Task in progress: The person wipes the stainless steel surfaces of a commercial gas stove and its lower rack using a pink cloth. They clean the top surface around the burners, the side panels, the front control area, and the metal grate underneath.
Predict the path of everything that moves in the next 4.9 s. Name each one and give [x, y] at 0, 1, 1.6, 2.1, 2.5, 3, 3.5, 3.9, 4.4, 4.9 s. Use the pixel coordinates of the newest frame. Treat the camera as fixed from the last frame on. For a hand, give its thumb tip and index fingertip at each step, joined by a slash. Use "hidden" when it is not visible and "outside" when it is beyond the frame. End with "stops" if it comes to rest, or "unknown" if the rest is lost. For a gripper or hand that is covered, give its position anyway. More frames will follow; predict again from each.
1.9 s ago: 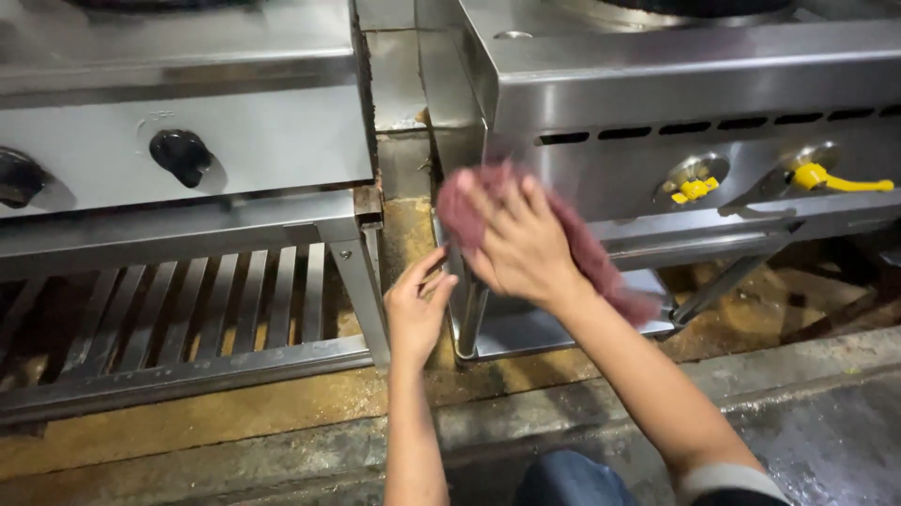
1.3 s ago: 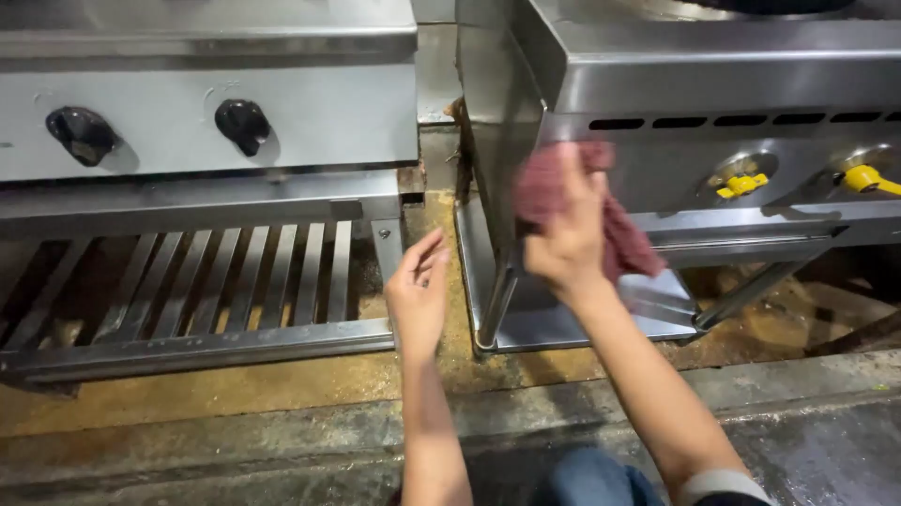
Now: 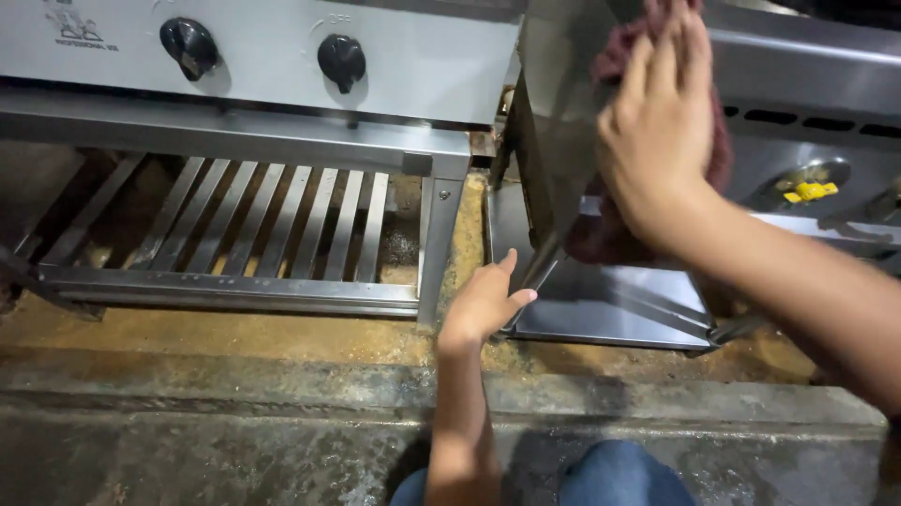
pink cleaning cloth: [659, 134] [544, 317] [679, 210] [584, 90] [561, 285] [585, 143] [745, 240] [759, 254] [782, 245] outside
left hand: [531, 293]/[509, 249] [578, 340]/[564, 235] [591, 245]/[580, 210] [532, 229]/[525, 211] [511, 225]/[501, 207] [521, 222]/[512, 208] [561, 234]/[549, 205] [559, 237]/[544, 209] [542, 229]/[523, 203] [525, 225]/[505, 206]
right hand: [606, 107]/[624, 55] [561, 277]/[546, 273] [704, 212]/[710, 157] [577, 63]/[600, 14] [544, 240]/[541, 236] [585, 191]/[607, 188] [708, 253]/[787, 255] [785, 255]/[780, 240] [803, 256]/[805, 241] outside

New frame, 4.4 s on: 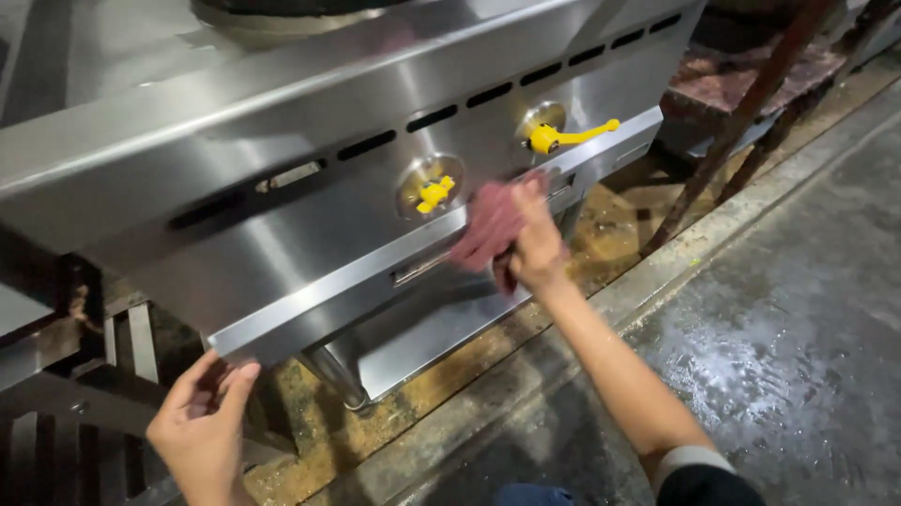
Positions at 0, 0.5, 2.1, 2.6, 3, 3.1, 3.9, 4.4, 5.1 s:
pink cleaning cloth: [496, 225] [659, 120] [581, 164] [518, 142] [536, 163] [548, 147] [475, 258] [409, 257] [456, 244]
left hand: [252, 362]/[215, 346] [241, 362]/[205, 355] [254, 359]/[215, 350] [260, 358]/[222, 346] [267, 359]/[231, 342] [267, 358]/[232, 341] [279, 361]/[237, 346] stops
right hand: [516, 226]/[510, 212] [663, 116]/[661, 116] [556, 172]/[563, 176] [497, 169]/[495, 157] [538, 184]/[526, 170] [520, 181]/[524, 175] [454, 241]/[445, 225] [406, 267]/[405, 256] [441, 250]/[446, 245]

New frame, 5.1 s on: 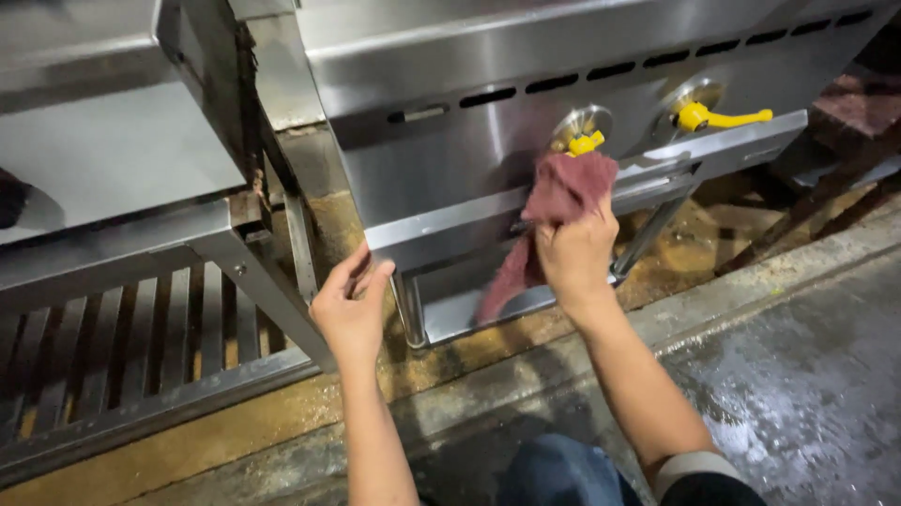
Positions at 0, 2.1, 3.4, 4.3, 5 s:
pink cleaning cloth: [563, 201] [665, 191] [576, 248] [443, 323] [427, 302]
left hand: [393, 263]/[363, 243] [362, 265]/[335, 252] [390, 264]/[358, 252] [397, 260]/[372, 244] [396, 264]/[368, 247]
right hand: [548, 204]/[554, 200] [653, 215]/[659, 203] [546, 255]/[551, 238] [416, 340]/[417, 328] [410, 319]/[409, 306]

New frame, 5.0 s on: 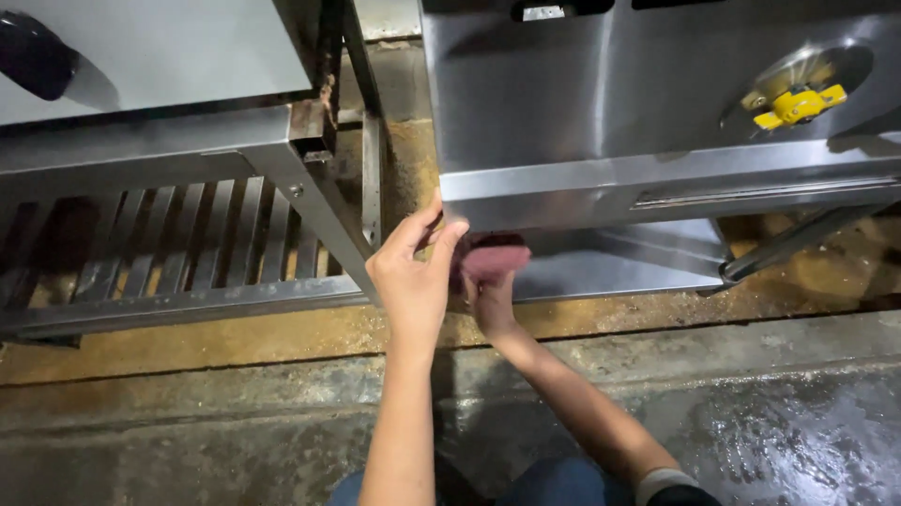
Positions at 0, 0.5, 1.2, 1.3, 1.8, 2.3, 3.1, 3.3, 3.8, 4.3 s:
pink cleaning cloth: [489, 261] [491, 271] [513, 273] [533, 269] [626, 256] [702, 249] [692, 247] [705, 251] [701, 248] [789, 233]
left hand: [465, 224]/[436, 198] [459, 225]/[432, 203] [446, 232]/[416, 204] [440, 228]/[411, 201] [437, 224]/[411, 203] [422, 225]/[392, 217] [410, 221]/[381, 218] [408, 222]/[378, 219] [405, 216]/[381, 222] [413, 215]/[380, 211]
right hand: [467, 274]/[469, 261] [464, 278]/[485, 249] [484, 283]/[494, 273] [513, 279]/[518, 268] [607, 277]/[615, 271] [676, 245]/[681, 241] [684, 256]/[688, 254] [671, 254]/[691, 253] [673, 264]/[679, 261] [778, 244]/[769, 228]

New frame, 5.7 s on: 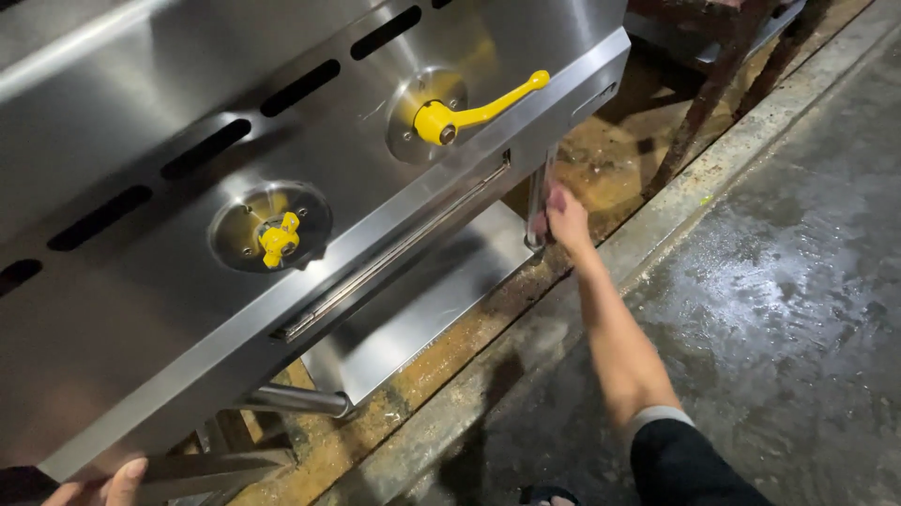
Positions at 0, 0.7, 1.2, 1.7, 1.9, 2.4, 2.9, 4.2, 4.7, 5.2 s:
pink cleaning cloth: [549, 208] [506, 210] [465, 234] [254, 397] [310, 429] [146, 482] [257, 448] [203, 413] [191, 439] [144, 505]
right hand: [549, 203]/[550, 185] [495, 179]/[497, 204] [404, 276]/[410, 267] [279, 405]/[255, 406] [326, 430]/[309, 427] [159, 448]/[154, 417] [248, 466]/[263, 419] [197, 436]/[195, 428] [174, 457]/[187, 422] [120, 482]/outside

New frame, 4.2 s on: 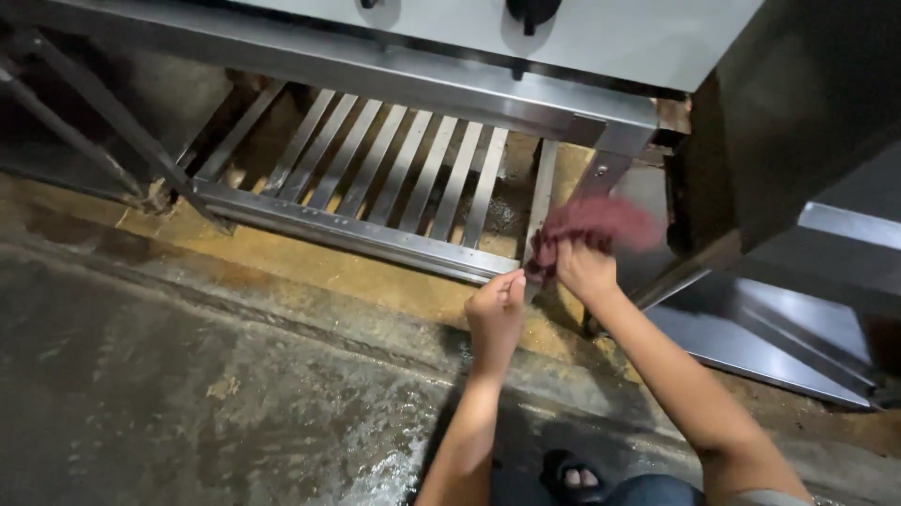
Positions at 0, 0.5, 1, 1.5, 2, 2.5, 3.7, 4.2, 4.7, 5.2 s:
pink cleaning cloth: [591, 229] [568, 234] [562, 244] [534, 295] [515, 296] [449, 265] [484, 254] [291, 205] [349, 224] [229, 192]
left hand: [520, 280]/[522, 271] [380, 365]/[377, 359] [331, 421]/[331, 412] [316, 346]/[323, 339] [298, 281]/[309, 272] [221, 320]/[232, 311] [192, 329]/[202, 321] [173, 342]/[183, 333] [157, 345]/[165, 334] [157, 350]/[163, 337]
right hand: [569, 236]/[573, 231] [553, 233]/[572, 222] [580, 219]/[548, 248] [547, 310]/[548, 297] [531, 307]/[555, 292] [442, 287]/[439, 281] [470, 284]/[481, 275] [297, 231]/[288, 231] [359, 248]/[339, 242] [232, 215]/[228, 209]

